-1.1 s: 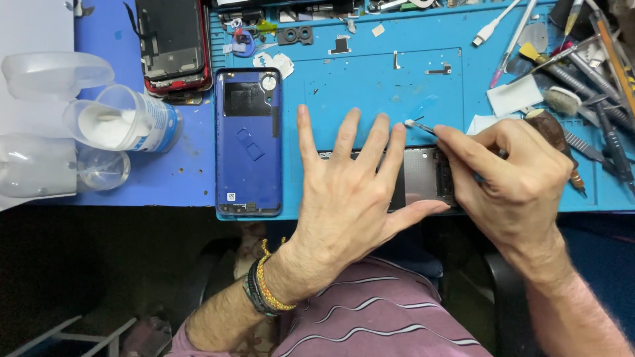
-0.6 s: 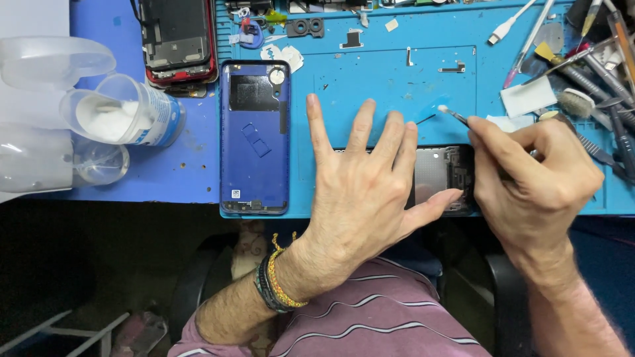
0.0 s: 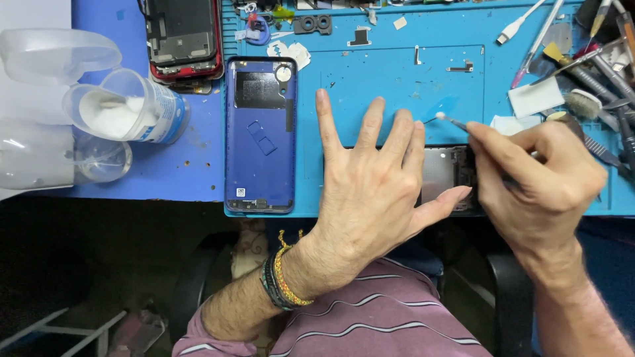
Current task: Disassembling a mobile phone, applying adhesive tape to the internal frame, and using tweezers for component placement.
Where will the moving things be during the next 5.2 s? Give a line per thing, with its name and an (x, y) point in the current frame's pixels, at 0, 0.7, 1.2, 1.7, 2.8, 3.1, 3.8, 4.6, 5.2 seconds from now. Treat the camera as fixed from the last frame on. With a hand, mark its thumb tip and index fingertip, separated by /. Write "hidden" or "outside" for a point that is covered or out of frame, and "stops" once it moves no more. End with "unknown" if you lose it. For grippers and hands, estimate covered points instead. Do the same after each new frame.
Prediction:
black curved tweezers with cotton tuft: (468, 129) (463, 127) (468, 123) (453, 133) (469, 126) (523, 123) (537, 134) stops
left hand: (470, 189)/(410, 130) (467, 186)/(408, 131) (466, 186)/(407, 132) (439, 186)/(411, 129) (432, 185)/(414, 126) (441, 181)/(416, 126) (432, 99)/(438, 107) (435, 103)/(447, 117) (417, 84)/(428, 90)
right hand: (481, 125)/(474, 123) (474, 121)/(464, 119) (476, 115)/(469, 115) (476, 130)/(455, 129) (477, 116)/(470, 121) (518, 112)/(524, 100) (529, 119)/(540, 111) stops

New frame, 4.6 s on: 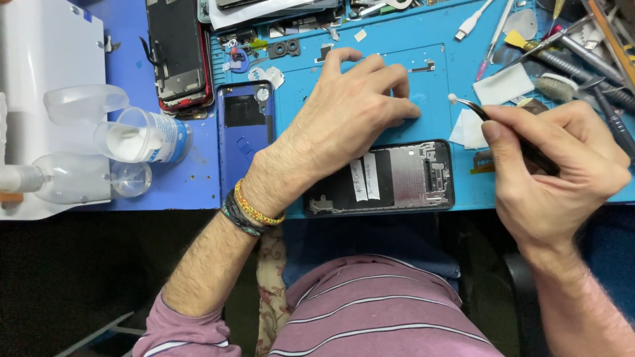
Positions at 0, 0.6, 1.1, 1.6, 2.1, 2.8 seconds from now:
left hand: (396, 106)/(410, 117) (365, 92)/(375, 96) (370, 120)/(369, 151) (369, 94)/(364, 119) (373, 117)/(361, 143) (395, 127)/(383, 149)

